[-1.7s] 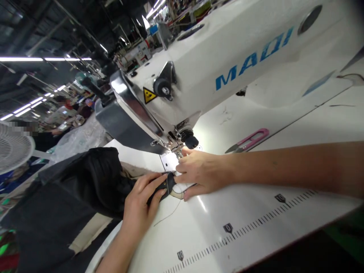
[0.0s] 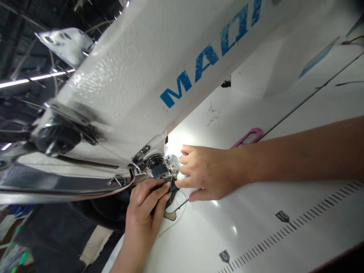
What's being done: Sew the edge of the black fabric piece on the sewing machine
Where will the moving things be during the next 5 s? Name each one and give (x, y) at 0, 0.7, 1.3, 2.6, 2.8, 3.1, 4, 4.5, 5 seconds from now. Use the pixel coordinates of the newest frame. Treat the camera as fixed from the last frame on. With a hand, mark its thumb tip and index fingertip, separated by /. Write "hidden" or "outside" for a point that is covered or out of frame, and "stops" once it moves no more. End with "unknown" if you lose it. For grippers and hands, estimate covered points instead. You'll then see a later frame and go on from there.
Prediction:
black fabric piece with beige trim: (77, 216) (81, 216) (84, 218) (96, 214) (96, 213) (96, 213) (89, 216) (94, 212) (97, 209)
left hand: (165, 196)/(170, 187) (171, 191)/(175, 182) (171, 191)/(176, 181) (171, 189)/(179, 182) (172, 190)/(179, 182) (172, 192)/(179, 186) (173, 195)/(180, 186) (177, 191)/(184, 183) (175, 187)/(180, 181)
right hand: (188, 199)/(188, 185) (193, 191)/(194, 178) (192, 194)/(192, 179) (193, 194)/(197, 178) (192, 193)/(198, 177) (192, 192)/(197, 177) (196, 184)/(203, 183) (198, 170)/(204, 170) (197, 175)/(205, 173)

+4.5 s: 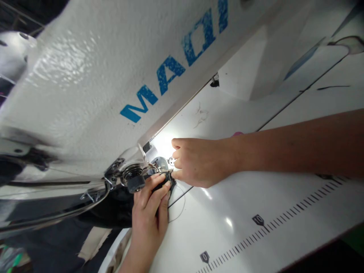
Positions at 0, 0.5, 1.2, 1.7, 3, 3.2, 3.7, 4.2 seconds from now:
black fabric piece with beige trim: (74, 224) (76, 222) (64, 229) (64, 225) (63, 232) stops
left hand: (163, 195)/(171, 187) (161, 191)/(166, 185) (162, 196)/(166, 182) (159, 200)/(168, 185) (155, 204)/(168, 190) (157, 204)/(171, 190) (155, 204)/(171, 191) (156, 205)/(171, 193)
right hand: (184, 174)/(191, 173) (183, 178)/(191, 177) (185, 183)/(187, 180) (184, 182)/(184, 180) (185, 182)/(187, 180) (184, 181)/(187, 179) (177, 179)/(191, 176) (188, 191)/(194, 190)

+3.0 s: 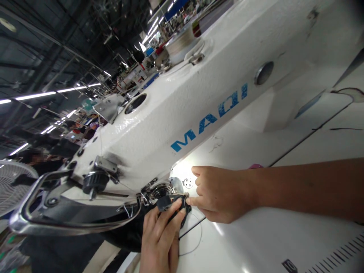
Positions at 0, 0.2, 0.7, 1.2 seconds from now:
right hand: (202, 207)/(204, 205) (201, 206)/(205, 204) (195, 202)/(210, 200) (206, 217)/(213, 217)

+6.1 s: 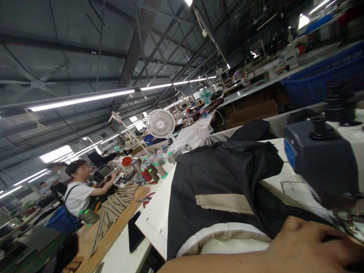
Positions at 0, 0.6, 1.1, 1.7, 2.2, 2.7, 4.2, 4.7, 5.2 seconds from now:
black fabric piece with beige trim: hidden (225, 177) (252, 174) (269, 181) (273, 186) (294, 193) (269, 184) (266, 183) (265, 181)

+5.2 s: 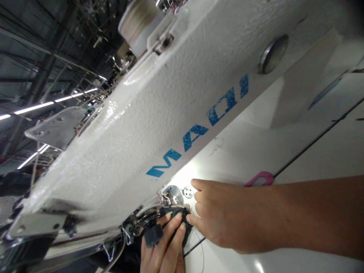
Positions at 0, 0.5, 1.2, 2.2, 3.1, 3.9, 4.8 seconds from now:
black fabric piece with beige trim: (97, 259) (98, 261) (90, 262) (98, 259) (95, 268) (98, 267) (89, 266)
right hand: (211, 227)/(217, 230) (210, 223)/(214, 221) (209, 227)/(213, 223) (211, 223)/(214, 219) (210, 230)/(215, 226) (195, 205)/(202, 213) (220, 186)/(221, 195)

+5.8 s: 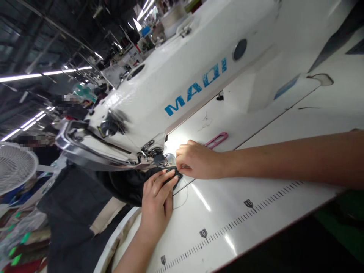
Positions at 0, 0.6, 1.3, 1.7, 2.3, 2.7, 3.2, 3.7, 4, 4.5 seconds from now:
black fabric piece with beige trim: (91, 199) (86, 204) (90, 200) (93, 198) (93, 190) (95, 190) (98, 184) (95, 187) (99, 187) (103, 184)
left hand: (170, 188)/(179, 179) (169, 188)/(179, 180) (171, 187)/(179, 181) (172, 188)/(179, 182) (166, 184)/(175, 176) (163, 183)/(170, 176) (161, 177)/(165, 170) (159, 178)/(165, 172) (158, 179)/(165, 171) (159, 178)/(168, 169)
right hand: (182, 166)/(184, 172) (182, 169)/(183, 173) (182, 169)/(185, 172) (182, 168)/(185, 172) (176, 163)/(180, 167) (172, 164)/(176, 166) (170, 159)/(176, 161) (173, 160)/(177, 162) (175, 161)/(177, 164) (185, 164)/(180, 168)

